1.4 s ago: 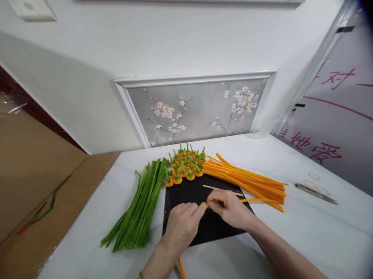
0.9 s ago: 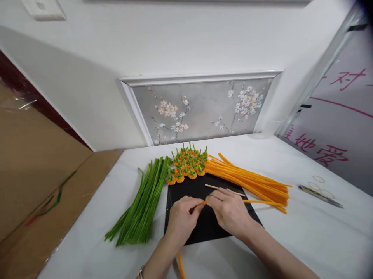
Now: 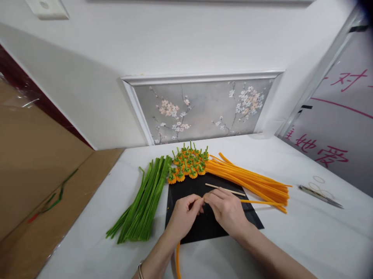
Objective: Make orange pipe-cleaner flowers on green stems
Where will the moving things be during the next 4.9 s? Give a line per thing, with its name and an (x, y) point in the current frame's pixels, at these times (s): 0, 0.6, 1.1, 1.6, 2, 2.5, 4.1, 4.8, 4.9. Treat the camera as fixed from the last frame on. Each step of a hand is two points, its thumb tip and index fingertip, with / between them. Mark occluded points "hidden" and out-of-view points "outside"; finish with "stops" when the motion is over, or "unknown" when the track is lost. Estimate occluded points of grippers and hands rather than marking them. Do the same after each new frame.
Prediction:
long orange pipe cleaner: (203, 201) (205, 200) (202, 200) (205, 197) (202, 200) (216, 184) (229, 182) (220, 191) (217, 193)
left hand: (202, 198)/(204, 211) (201, 201)/(208, 203) (202, 202)/(207, 206) (196, 197)/(201, 197) (199, 200)/(203, 201) (189, 191)/(190, 187) unknown
right hand: (208, 197)/(204, 203) (213, 202)/(209, 205) (211, 201)/(205, 201) (215, 203)/(214, 201) (207, 200)/(207, 206) (229, 185)/(224, 182) (199, 219)/(194, 219) (231, 192)/(223, 181) (229, 193)/(220, 183)

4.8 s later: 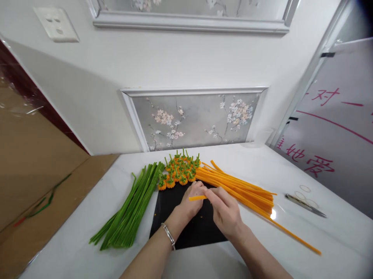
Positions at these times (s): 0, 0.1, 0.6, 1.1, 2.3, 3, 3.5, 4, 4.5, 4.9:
long orange pipe cleaner: (201, 198) (198, 200) (188, 202) (195, 208) (198, 223) (193, 210) (193, 215) (195, 210) (192, 211) (192, 217)
thin wooden stick: hidden hidden hidden (192, 211) (203, 231) (200, 206) (197, 203) (198, 215) (199, 211) (196, 204)
left hand: (207, 192)/(206, 197) (206, 191)/(205, 199) (191, 202)/(195, 205) (190, 212)/(193, 219) (196, 235)/(193, 242) (191, 211)/(194, 215) (188, 208)/(194, 209) (191, 216)/(194, 221) (188, 213)/(192, 214) (185, 209)/(192, 205)
right hand: (213, 199)/(203, 188) (211, 200)/(201, 190) (203, 203)/(191, 199) (202, 204)/(199, 204) (204, 214)/(199, 222) (196, 216)/(195, 223) (201, 221)/(202, 228) (198, 205)/(195, 202) (196, 214)/(199, 222) (197, 227)/(202, 234)

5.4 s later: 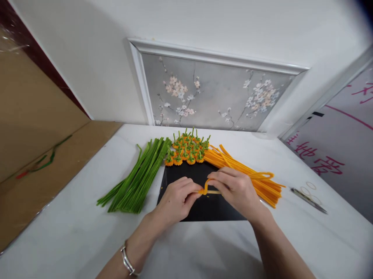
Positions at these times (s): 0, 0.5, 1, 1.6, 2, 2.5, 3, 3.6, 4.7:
long orange pipe cleaner: (206, 187) (203, 189) (202, 192) (207, 190) (203, 192) (220, 179) (197, 187) (199, 194) (202, 194)
thin wooden stick: (211, 192) (216, 190) (206, 180) (212, 197) (194, 168) (175, 158) (197, 173) (202, 194) (213, 193)
left hand: (199, 191)/(203, 194) (199, 190)/(204, 190) (192, 183)/(199, 179) (195, 194)/(202, 195) (192, 180)/(193, 176) (178, 170)/(178, 174) (194, 185)/(195, 193) (191, 196)/(196, 203) (196, 196)/(209, 189)
right hand: (211, 180)/(207, 180) (208, 187)/(208, 195) (211, 202)/(216, 210) (211, 183)/(216, 185) (213, 206)/(211, 205) (274, 190)/(261, 191) (203, 195)/(200, 188) (205, 191)/(205, 195) (213, 192)/(210, 200)

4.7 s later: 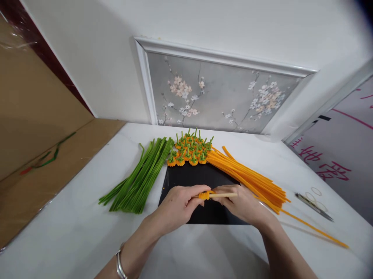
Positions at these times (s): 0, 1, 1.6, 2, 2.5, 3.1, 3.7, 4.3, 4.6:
long orange pipe cleaner: (205, 196) (212, 204) (206, 193) (203, 189) (209, 194) (207, 192) (211, 196) (206, 190) (207, 195)
thin wooden stick: (217, 195) (219, 207) (217, 191) (204, 178) (215, 199) (212, 186) (216, 198) (215, 188) (208, 184)
left hand: (199, 197)/(212, 191) (204, 205)/(212, 208) (200, 196)/(212, 185) (190, 186)/(200, 178) (196, 199)/(208, 197) (194, 192)/(207, 182) (194, 199)/(211, 195) (195, 194)/(209, 181) (189, 191)/(205, 183)
right hand: (216, 195)/(213, 203) (215, 191)/(215, 196) (215, 190)/(220, 202) (210, 199)/(213, 207) (214, 184)/(212, 187) (212, 200)/(219, 211) (218, 189)/(213, 188) (216, 200)/(219, 209) (215, 207)/(220, 215)

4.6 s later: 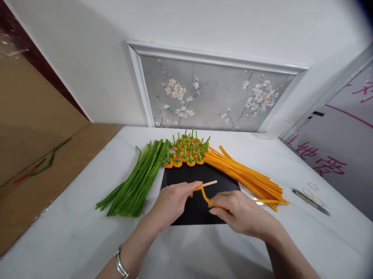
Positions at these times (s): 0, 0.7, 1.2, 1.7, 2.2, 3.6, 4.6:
long orange pipe cleaner: (205, 195) (211, 200) (206, 190) (210, 194) (213, 198) (201, 185) (208, 197)
thin wooden stick: (206, 184) (218, 202) (207, 180) (209, 194) (218, 201) (208, 182) (204, 193)
left hand: (186, 193)/(203, 184) (197, 202)/(213, 195) (187, 189)/(204, 179) (186, 198)/(208, 192) (191, 202)/(213, 197) (190, 193)/(197, 192) (203, 196)/(199, 207)
right hand: (213, 207)/(218, 216) (216, 185)/(215, 190) (214, 207)/(222, 216) (218, 192)/(215, 196) (220, 181)/(213, 179) (212, 178)/(213, 188) (208, 187)/(212, 199)

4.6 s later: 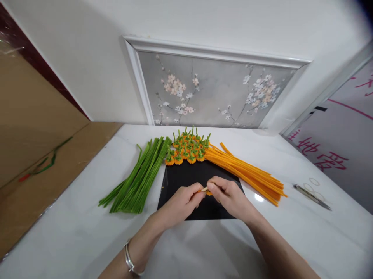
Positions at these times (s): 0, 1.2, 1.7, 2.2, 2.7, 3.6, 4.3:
thin wooden stick: (205, 189) (212, 197) (212, 195) (207, 187) (212, 194) (213, 189) (211, 188)
left hand: (203, 192)/(199, 203) (201, 199)/(199, 209) (198, 197)/(205, 195) (196, 191)/(204, 193) (204, 199)/(205, 195) (202, 193)/(207, 185) (201, 191)/(207, 187)
right hand: (208, 183)/(212, 195) (210, 183)/(207, 185) (212, 190)/(214, 199) (209, 205)/(217, 215) (212, 187)/(210, 191) (213, 189)/(216, 198) (212, 188)/(216, 198)

